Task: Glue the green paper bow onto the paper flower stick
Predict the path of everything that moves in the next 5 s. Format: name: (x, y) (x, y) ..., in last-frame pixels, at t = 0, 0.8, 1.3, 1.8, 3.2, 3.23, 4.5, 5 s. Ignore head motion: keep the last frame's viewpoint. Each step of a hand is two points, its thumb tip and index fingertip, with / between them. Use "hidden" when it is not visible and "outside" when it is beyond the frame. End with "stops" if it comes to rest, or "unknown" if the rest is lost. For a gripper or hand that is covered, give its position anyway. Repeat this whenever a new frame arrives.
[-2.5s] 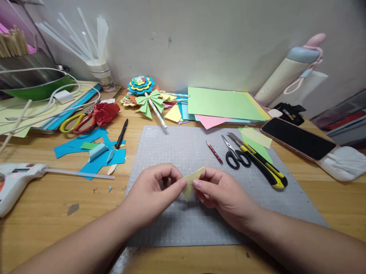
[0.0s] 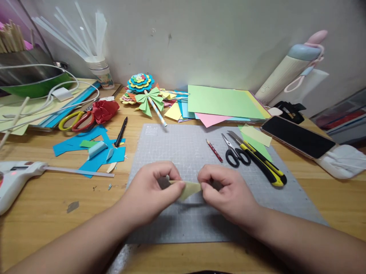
small pale yellow paper square: (189, 189) (192, 176) (188, 177) (195, 178) (190, 177) (190, 177) (190, 179) (194, 191)
left hand: (185, 184)/(179, 193) (191, 183)/(192, 171) (184, 170)/(183, 182) (180, 183)/(193, 180) (188, 177)/(183, 184) (188, 177)/(183, 184) (188, 177)/(180, 185) (193, 184)/(187, 195)
right hand: (203, 187)/(208, 195) (192, 172)/(193, 181) (194, 174)/(194, 184) (196, 167)/(192, 178) (191, 180)/(191, 185) (191, 179)/(191, 185) (192, 179)/(193, 188) (191, 184)/(196, 193)

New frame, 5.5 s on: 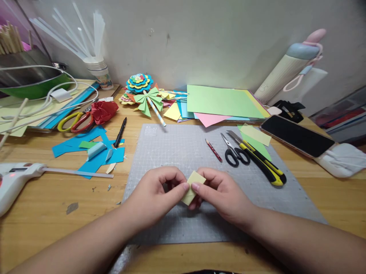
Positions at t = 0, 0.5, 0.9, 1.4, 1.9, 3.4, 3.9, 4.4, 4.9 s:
small pale yellow paper square: (193, 188) (191, 190) (191, 190) (191, 186) (190, 179) (190, 195) (192, 189) (191, 194) (181, 176)
left hand: (190, 183)/(185, 194) (191, 184)/(190, 196) (190, 185)/(189, 196) (189, 186)/(182, 194) (187, 181)/(182, 190) (186, 193)/(187, 197) (171, 173)/(172, 177) (186, 194)/(186, 199) (174, 171)/(170, 180)
right hand: (189, 185)/(193, 193) (186, 187)/(192, 197) (187, 190)/(193, 198) (190, 187)/(197, 192) (196, 178)/(198, 183) (195, 194)/(195, 199) (201, 190)/(203, 195) (196, 195)/(197, 202) (203, 177)/(203, 180)

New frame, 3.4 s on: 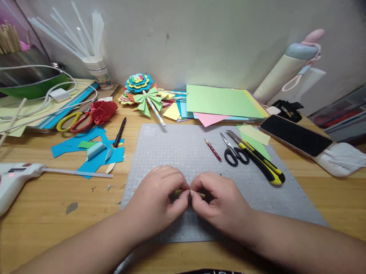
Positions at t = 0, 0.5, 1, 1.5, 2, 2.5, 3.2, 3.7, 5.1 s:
small pale yellow paper square: (189, 194) (192, 188) (190, 194) (180, 175) (190, 176) (181, 171) (189, 178) stops
left hand: (186, 192)/(186, 196) (170, 173)/(172, 177) (185, 193)/(185, 198) (173, 171)/(169, 179) (174, 175)/(185, 167) (184, 174)/(178, 183) (184, 174)/(180, 184) (184, 174)/(183, 183) (185, 175)/(185, 181)
right hand: (195, 194)/(195, 199) (200, 189)/(202, 194) (196, 194)/(196, 201) (202, 176)/(203, 179) (194, 171)/(198, 180) (205, 167)/(193, 167) (190, 178)/(195, 187) (190, 179)/(192, 186) (192, 177)/(191, 183)

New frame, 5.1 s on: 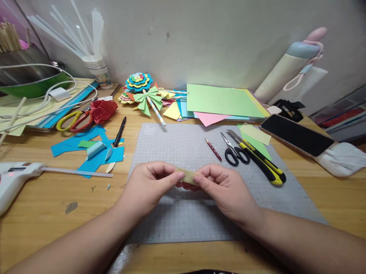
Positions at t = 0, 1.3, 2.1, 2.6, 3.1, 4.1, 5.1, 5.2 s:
small pale yellow paper square: (188, 177) (188, 178) (192, 208) (192, 188) (192, 192) (194, 186) (201, 175) (195, 180)
left hand: (185, 175)/(185, 180) (185, 173)/(183, 181) (193, 197)/(186, 205) (192, 184)/(182, 190) (193, 187)/(180, 192) (178, 164)/(178, 179) (180, 178)/(175, 189) (186, 177)/(184, 173)
right hand: (192, 177)/(192, 183) (192, 178)/(193, 186) (187, 201)/(201, 208) (193, 182)/(202, 194) (194, 185)/(204, 198) (196, 179)/(205, 191) (209, 160)/(210, 174) (202, 165)/(206, 178)

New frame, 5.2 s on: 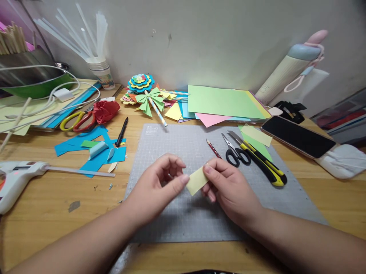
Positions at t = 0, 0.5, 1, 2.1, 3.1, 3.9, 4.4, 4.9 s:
left hand: (188, 177)/(185, 174) (191, 180)/(192, 174) (194, 185)/(192, 165) (189, 186)/(192, 186) (191, 178)/(186, 177) (189, 177)/(182, 185) stops
right hand: (204, 165)/(207, 179) (194, 173)/(199, 185) (193, 178)/(199, 189) (199, 165)/(200, 178) (192, 181)/(187, 185) (192, 180)/(190, 188) (193, 177)/(191, 189) (194, 177)/(191, 188)

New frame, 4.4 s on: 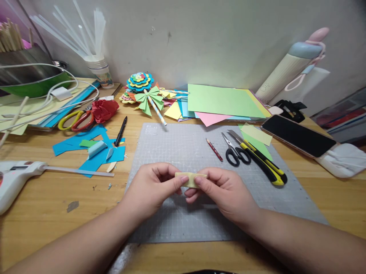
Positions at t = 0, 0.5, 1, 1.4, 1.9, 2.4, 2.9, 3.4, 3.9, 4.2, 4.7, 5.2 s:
small pale yellow paper square: (190, 180) (191, 180) (191, 180) (191, 180) (193, 194) (192, 185) (188, 191) (186, 194) (184, 183) (189, 188) (192, 196) (183, 180)
left hand: (190, 177)/(183, 185) (190, 178)/(182, 186) (189, 179)/(181, 187) (189, 177)/(180, 187) (190, 188)/(186, 194) (187, 184)/(181, 192) (192, 190)/(186, 195) (188, 193)/(186, 197) (181, 178)/(179, 186) (186, 184)/(186, 190) (179, 194)/(179, 200) (180, 174)/(177, 180)
right hand: (193, 177)/(190, 188) (193, 177)/(191, 188) (194, 178)/(191, 189) (194, 178)/(191, 189) (189, 187)/(194, 199) (191, 184)/(199, 192) (192, 187)/(194, 196) (193, 191)/(196, 199) (205, 175)/(207, 182) (195, 190)/(199, 200) (200, 195)/(206, 208) (200, 168)/(203, 178)

